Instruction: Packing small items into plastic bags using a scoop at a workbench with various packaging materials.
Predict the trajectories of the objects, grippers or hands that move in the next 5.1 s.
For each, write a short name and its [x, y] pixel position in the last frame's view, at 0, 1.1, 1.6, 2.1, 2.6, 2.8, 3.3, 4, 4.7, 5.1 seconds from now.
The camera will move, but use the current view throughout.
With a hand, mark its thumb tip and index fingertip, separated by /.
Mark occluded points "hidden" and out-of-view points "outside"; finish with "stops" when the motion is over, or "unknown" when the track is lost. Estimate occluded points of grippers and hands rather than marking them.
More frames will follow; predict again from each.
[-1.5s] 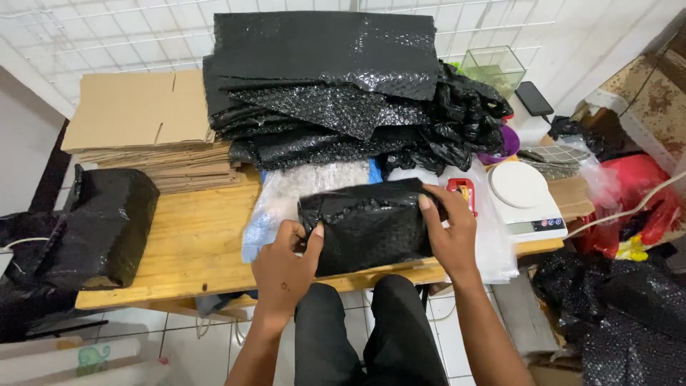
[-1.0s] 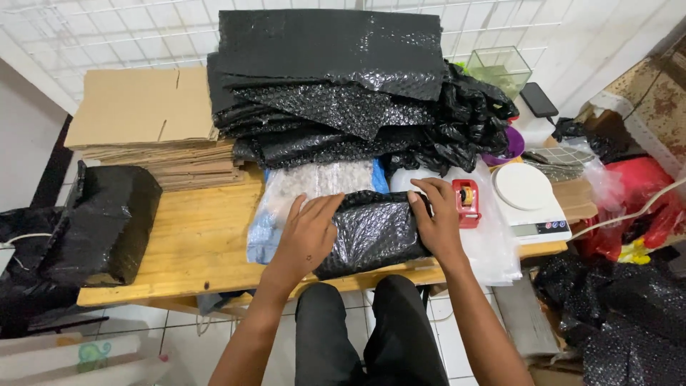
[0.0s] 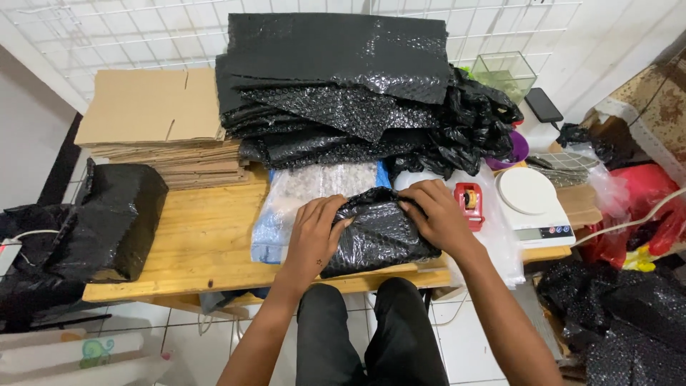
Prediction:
black plastic-wrapped package: [373, 234] [368, 231] [369, 234] [369, 235] [373, 233] [374, 232] [374, 234] [381, 225] stops
left hand: [349, 220]/[346, 203] [349, 217]/[341, 198] [350, 219]/[342, 200] [351, 218]/[342, 213] [369, 227]/[372, 203] [398, 265]/[372, 214] [384, 268]/[372, 215] [389, 254]/[384, 207] [391, 261]/[383, 213] [392, 259]/[382, 213]
right hand: [403, 203]/[398, 196] [394, 195]/[385, 194] [409, 208]/[402, 203] [399, 228]/[400, 211] [391, 241]/[398, 210] [392, 239]/[400, 209] [399, 282]/[403, 213] [414, 260]/[411, 208] [489, 217]/[499, 206] [477, 214]/[484, 212]

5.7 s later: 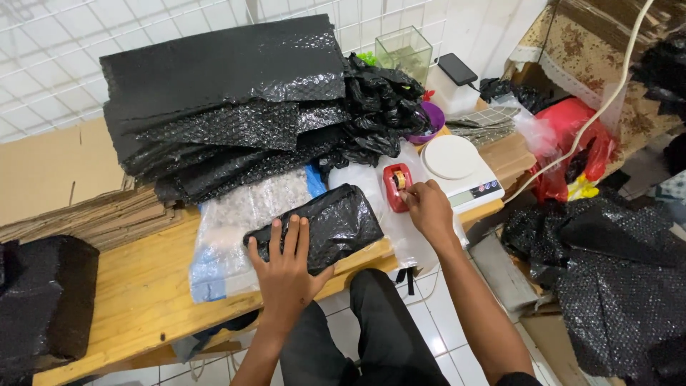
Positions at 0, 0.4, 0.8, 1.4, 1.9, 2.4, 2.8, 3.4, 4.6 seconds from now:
right hand: [403, 194]/[407, 194] [406, 192]/[409, 192] [409, 192]/[412, 196] [411, 196]/[413, 206] [411, 199]/[410, 206] [409, 202]/[410, 206] [411, 203]/[410, 207] [409, 203]/[413, 207] [315, 222]/[310, 222]

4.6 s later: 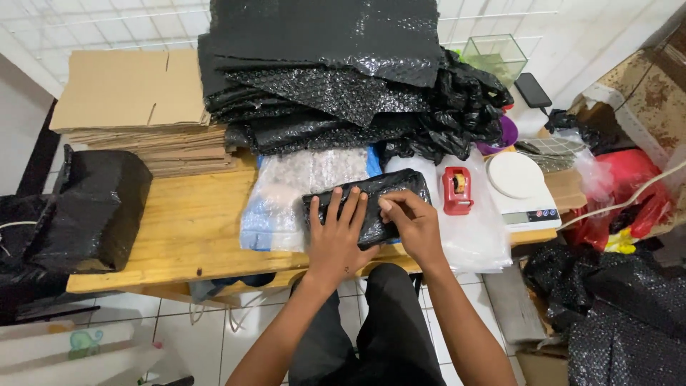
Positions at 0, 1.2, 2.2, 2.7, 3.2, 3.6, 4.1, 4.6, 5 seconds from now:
left hand: [375, 242]/[367, 196] [376, 247]/[368, 199] [380, 248]/[371, 195] [379, 247]/[371, 198] [384, 247]/[372, 200] [383, 247]/[371, 201] [386, 253]/[374, 198] [375, 252]/[372, 207] [388, 247]/[360, 197]
right hand: [384, 200]/[379, 199] [375, 195]/[392, 172] [378, 196]/[392, 178] [379, 200]/[390, 184] [380, 196]/[392, 185] [382, 197]/[389, 185] [390, 192]/[392, 185] [380, 201]/[380, 190] [380, 193]/[391, 172]

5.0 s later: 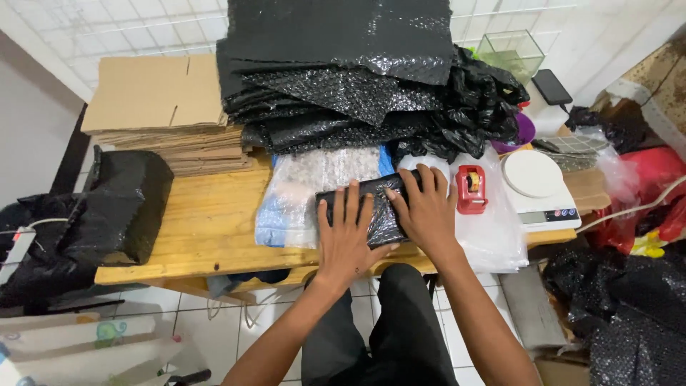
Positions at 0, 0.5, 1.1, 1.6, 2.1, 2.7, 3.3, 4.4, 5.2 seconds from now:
black plastic-wrapped package: [379, 210] [375, 213] [379, 218] [375, 220] [302, 231] [183, 216] [173, 205] [181, 206] [181, 206]
left hand: [399, 245]/[370, 195] [374, 256]/[345, 195] [359, 271]/[349, 209] [348, 263]/[344, 217] [282, 294]/[241, 256] [203, 257]/[146, 249] [192, 247]/[135, 230] [192, 246]/[144, 228] [346, 224]/[315, 194]
right hand: [391, 191]/[402, 170] [404, 193]/[407, 169] [409, 194]/[416, 169] [403, 189]/[408, 168] [317, 191]/[319, 160] [176, 190]/[178, 170] [169, 188]/[177, 164] [282, 218]/[274, 193] [382, 224]/[379, 199]

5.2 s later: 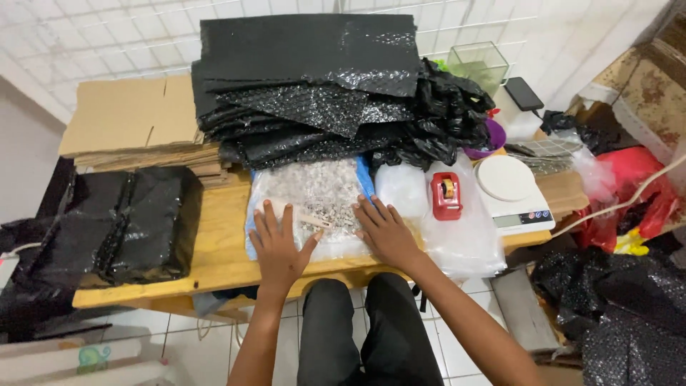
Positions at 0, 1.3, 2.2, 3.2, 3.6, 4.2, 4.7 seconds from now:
small clear plastic bag: hidden hidden [449, 229] [406, 190] [379, 212] [365, 223] [359, 240]
left hand: [321, 235]/[288, 207] [420, 258]/[419, 232] [441, 236]/[442, 238] [378, 204]/[389, 201] [379, 242]/[385, 239] [357, 250]/[358, 233] [351, 257]/[354, 268]
right hand: [358, 233]/[354, 209] [430, 221]/[430, 191] [435, 187]/[461, 166] [439, 204]/[459, 178] [408, 261]/[410, 202] [378, 247]/[370, 234] [388, 247]/[377, 243]

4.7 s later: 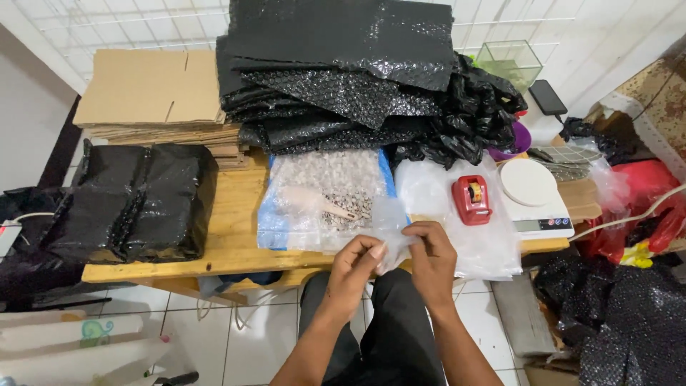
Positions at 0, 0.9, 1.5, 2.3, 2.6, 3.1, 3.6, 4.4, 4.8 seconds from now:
small clear plastic bag: [388, 231] [377, 253] [373, 260] [356, 244] [357, 226] [358, 227] [367, 222] [363, 234] [376, 249]
left hand: [381, 247]/[383, 258] [356, 252]/[363, 258] [353, 252]/[357, 260] [363, 270]/[361, 260] [343, 257]/[341, 257] [356, 250]/[356, 255] [351, 251]/[362, 236] [361, 262]/[376, 263] [340, 243]/[330, 229]
right hand: [415, 241]/[405, 235] [393, 252]/[387, 249] [392, 247]/[386, 248] [370, 246]/[368, 229] [371, 257]/[384, 221] [380, 252]/[389, 253] [389, 241]/[389, 236] [380, 248]/[393, 245] [386, 248]/[401, 238]

